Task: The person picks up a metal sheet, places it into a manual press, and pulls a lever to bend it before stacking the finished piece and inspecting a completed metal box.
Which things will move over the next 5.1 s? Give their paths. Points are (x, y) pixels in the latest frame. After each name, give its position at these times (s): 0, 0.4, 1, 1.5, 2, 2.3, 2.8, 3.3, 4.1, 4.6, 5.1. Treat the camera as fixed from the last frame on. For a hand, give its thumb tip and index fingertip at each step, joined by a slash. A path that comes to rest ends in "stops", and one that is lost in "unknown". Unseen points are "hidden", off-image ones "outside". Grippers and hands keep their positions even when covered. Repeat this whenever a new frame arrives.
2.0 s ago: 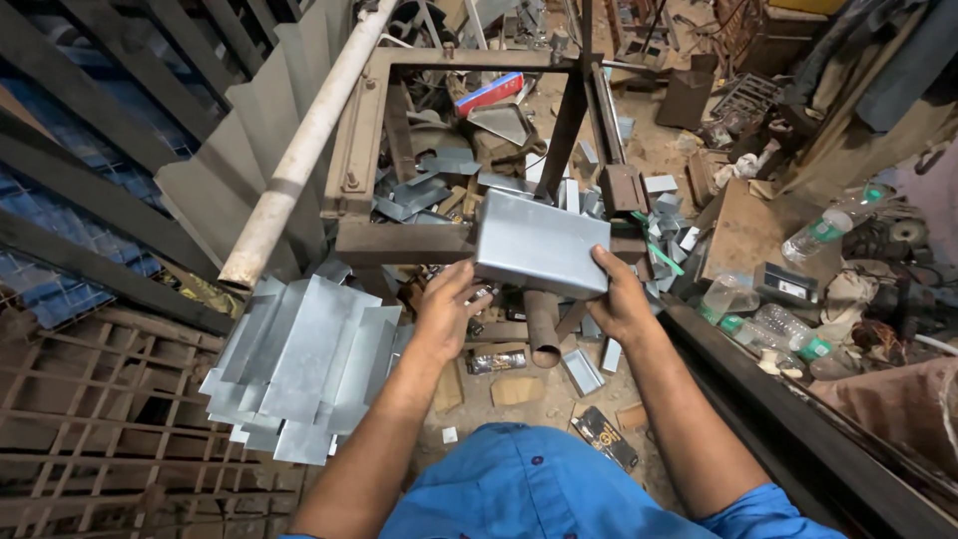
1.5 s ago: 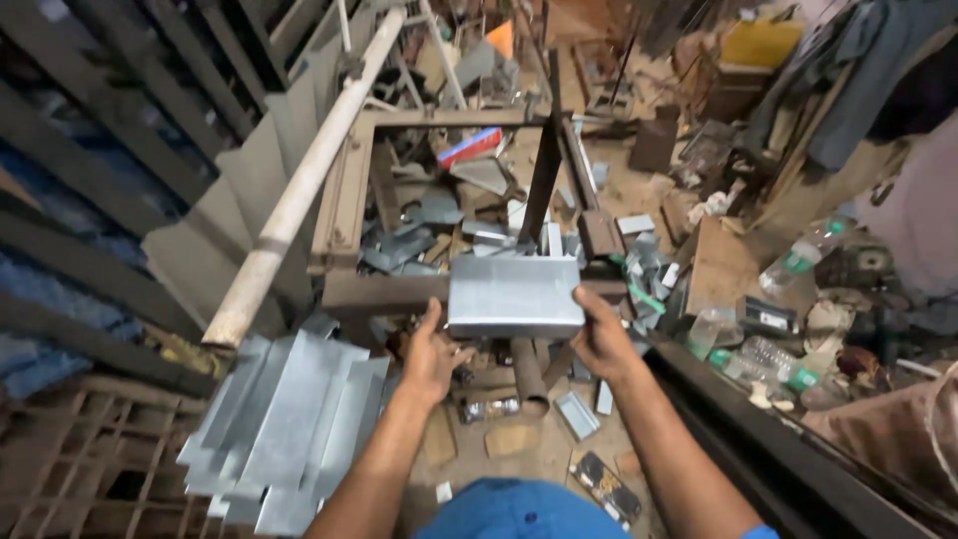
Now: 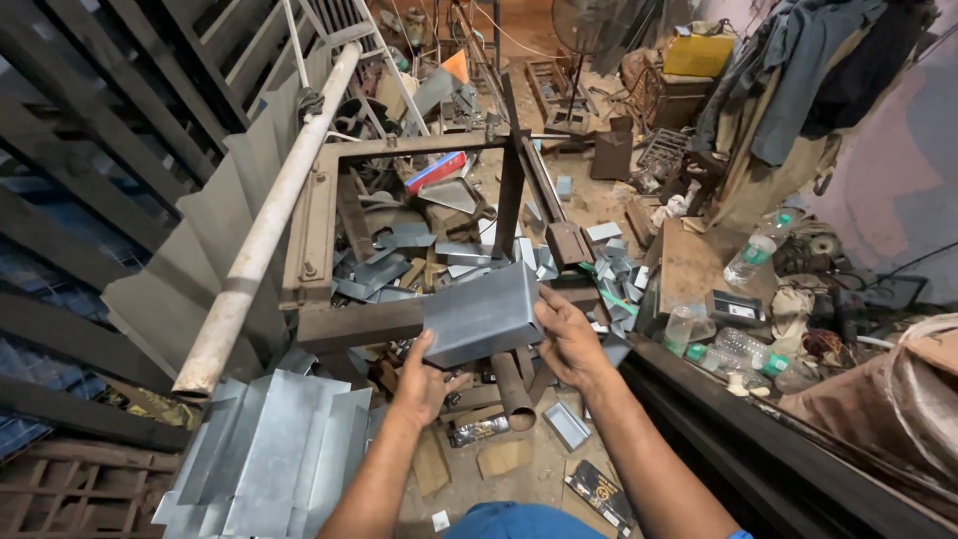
shallow galvanized metal box: (482, 314) (483, 312) (506, 343) (494, 326) (496, 324) (499, 326) (488, 330) (494, 337) (528, 330) (608, 452) hidden
left hand: (428, 333)/(445, 329) (425, 334)/(426, 329) (435, 366)/(442, 318) (420, 321)/(443, 323) (454, 349)/(423, 312) (461, 357)/(425, 318) (446, 359)/(430, 324) (437, 367)/(429, 315) (471, 338)/(442, 300) (556, 412)/(542, 408) (553, 413)/(541, 407)
right hand: (540, 304)/(528, 285) (550, 316)/(536, 287) (556, 364)/(556, 313) (565, 351)/(557, 328) (569, 336)/(565, 308) (552, 346)/(558, 313) (551, 365)/(562, 309) (555, 365)/(572, 317) (569, 365)/(585, 335) (624, 473)/(631, 476) (663, 500)/(665, 520)

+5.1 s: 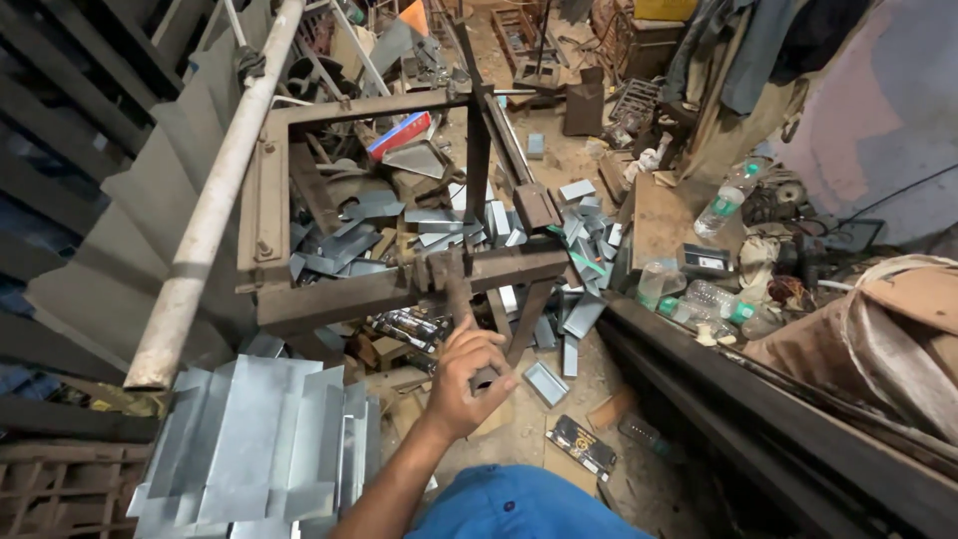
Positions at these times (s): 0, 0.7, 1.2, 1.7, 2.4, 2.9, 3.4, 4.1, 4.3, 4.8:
left hand: (514, 381)/(503, 376) (503, 378)/(494, 374) (517, 383)/(504, 371) (437, 434)/(415, 379) (271, 441)/(224, 402) (267, 459)/(241, 408) (263, 466)/(252, 409) (273, 462)/(238, 407) (271, 463)/(237, 406) (279, 459)/(238, 403)
right hand: (630, 449)/(633, 468) (591, 323)/(587, 322) (588, 373)/(583, 368) (472, 399)/(465, 362) (456, 391)/(463, 399) stops

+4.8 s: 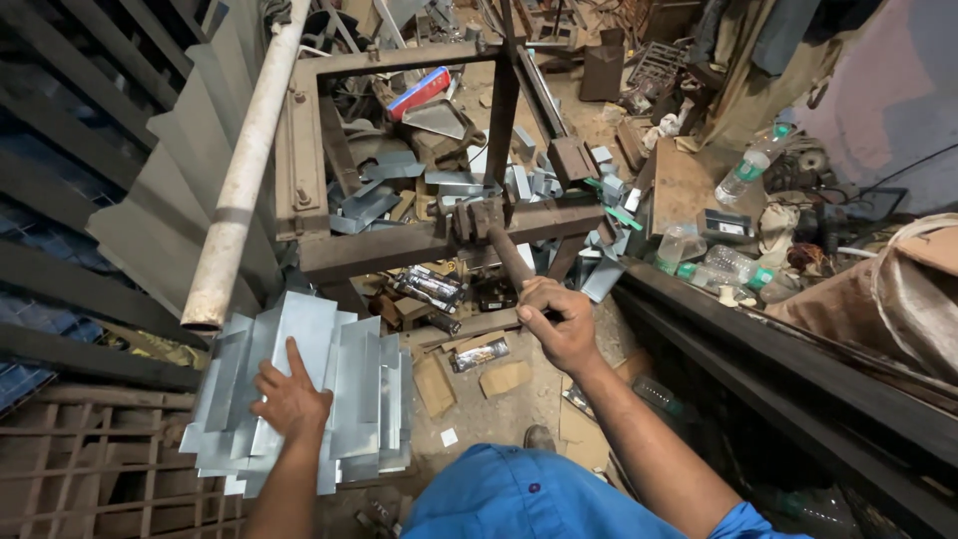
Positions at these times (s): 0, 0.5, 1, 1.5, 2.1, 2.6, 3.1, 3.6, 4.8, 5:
galvanized metal sheet with folded sides: (296, 371) (362, 317) (438, 327) (450, 329) (482, 315) (491, 304) (497, 303) (497, 299) (498, 283) (498, 282)
rusty pipe press lever: (515, 266) (515, 266) (515, 260) (507, 243) (483, 91) (470, 79) stops
left hand: (326, 395)/(287, 340) (373, 356)/(325, 306) (393, 322)/(436, 311) (441, 325)/(436, 310) (470, 323)/(450, 300) (479, 294)/(464, 287) (485, 295)/(470, 283) (486, 292)/(473, 276) (481, 268)/(472, 260) (480, 267)/(471, 260)
right hand: (521, 308)/(528, 321) (523, 304)/(528, 317) (519, 323)/(528, 294) (516, 287)/(516, 239) (465, 20)/outside (459, 103)/(486, 49) (459, 103)/(485, 54) (464, 100)/(492, 44) (467, 101)/(494, 49) (466, 103)/(495, 52)

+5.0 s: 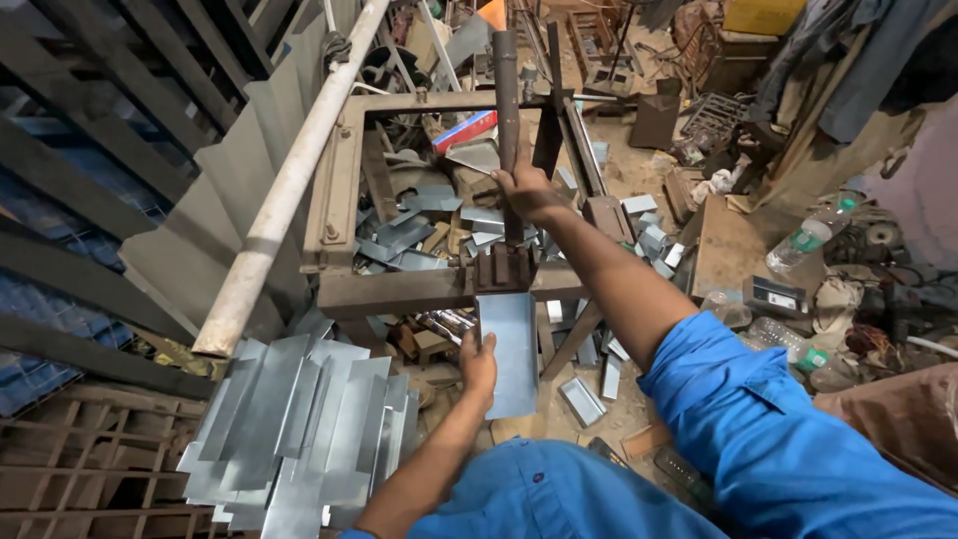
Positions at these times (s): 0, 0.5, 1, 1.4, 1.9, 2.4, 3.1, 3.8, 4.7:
rusty pipe press lever: (509, 144) (509, 144) (508, 142) (507, 141) (513, 144) (525, 165) (518, 181) (516, 199) (520, 217)
left hand: (492, 336)/(485, 325) (491, 335)/(486, 327) (491, 336)/(488, 327) (488, 332)/(481, 321) (489, 331)/(469, 319) (491, 328)/(467, 315) (492, 350)/(469, 324) (479, 208)/(465, 174) (538, 94)/(557, 94)
right hand: (493, 174)/(528, 126) (496, 177)/(531, 124) (494, 174)/(526, 134) (495, 177)/(530, 125) (500, 198)/(512, 183) (512, 216)/(521, 224) (524, 65)/(508, 95) (522, 90)/(509, 95) (536, 118)/(515, 140)

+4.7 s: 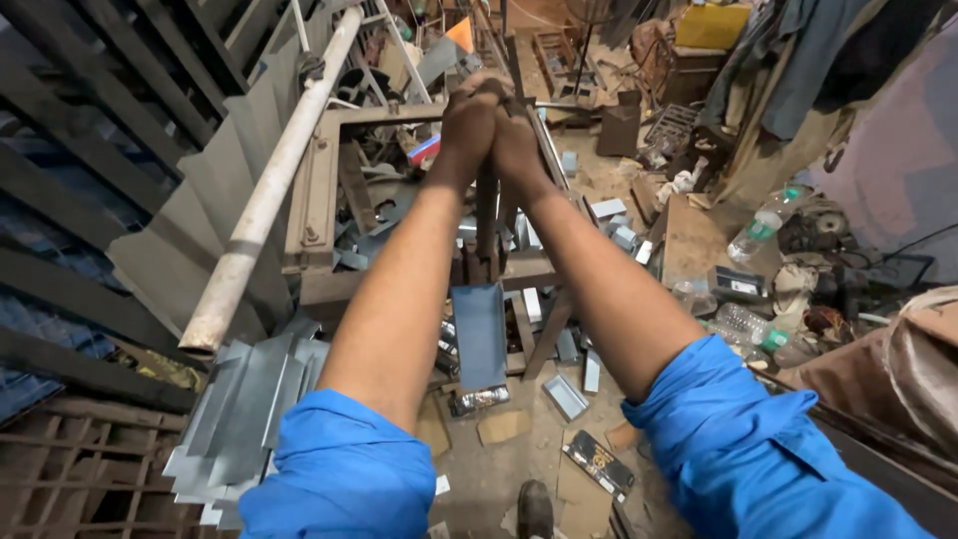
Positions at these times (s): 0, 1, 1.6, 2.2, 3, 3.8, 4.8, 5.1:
galvanized metal sheet with folded sides: (479, 335) (479, 335) (484, 353) stops
rusty pipe press lever: (486, 198) (508, 288) (499, 283) (501, 269) (492, 282) (494, 274) (505, 277) (505, 272)
left hand: (493, 86)/(509, 86) (519, 297)/(528, 271) (453, 297)/(438, 286) (456, 293)/(454, 314) (457, 293)/(454, 314) (455, 288)/(452, 307) (516, 271)/(540, 267) (515, 269)/(538, 264)
right hand: (494, 110)/(478, 131) (501, 298)/(499, 278) (485, 308)/(495, 299) (485, 276)/(489, 290) (497, 264)/(497, 299) (509, 266)/(504, 301) (506, 285)/(496, 276) (505, 280)/(497, 270)

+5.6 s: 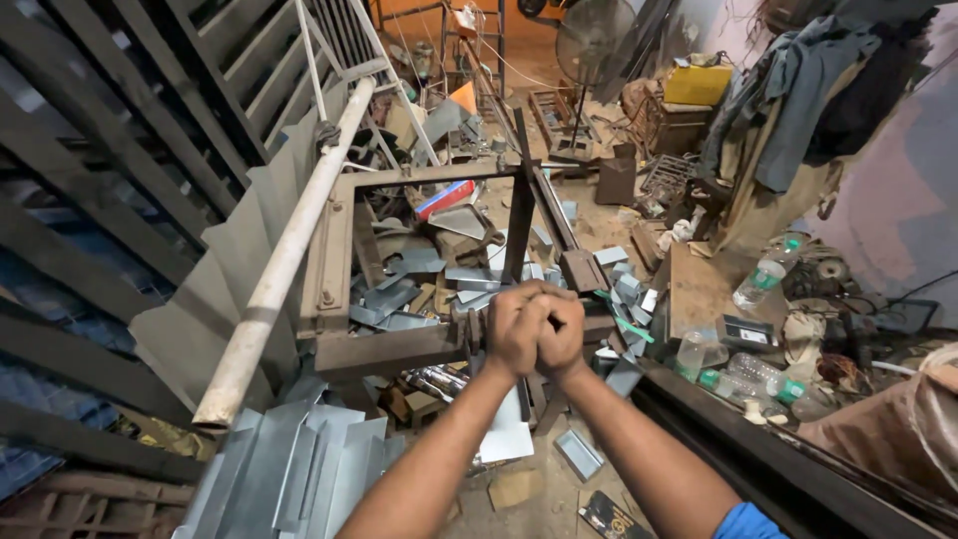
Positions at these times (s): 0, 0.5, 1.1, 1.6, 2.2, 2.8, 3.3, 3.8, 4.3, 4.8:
rusty pipe press lever: (530, 323) (528, 345) (525, 342) (531, 341) (531, 343) (537, 341) (533, 347) (527, 346) (523, 322) (514, 263)
left hand: (541, 303)/(564, 299) (543, 343)/(563, 335) (544, 339)/(565, 329) (549, 341)/(570, 332) (543, 342)/(565, 333) (546, 346)/(564, 324) (541, 352)/(559, 331) (532, 353)/(555, 336) (479, 358)/(448, 358) (488, 378)/(497, 387)
right hand: (530, 313)/(529, 316) (527, 352)/(521, 347) (524, 348)/(516, 345) (526, 348)/(519, 338) (529, 347)/(526, 341) (533, 355)/(532, 340) (525, 359)/(525, 352) (526, 361)/(524, 347) (524, 317)/(527, 320) (501, 202)/(505, 214)

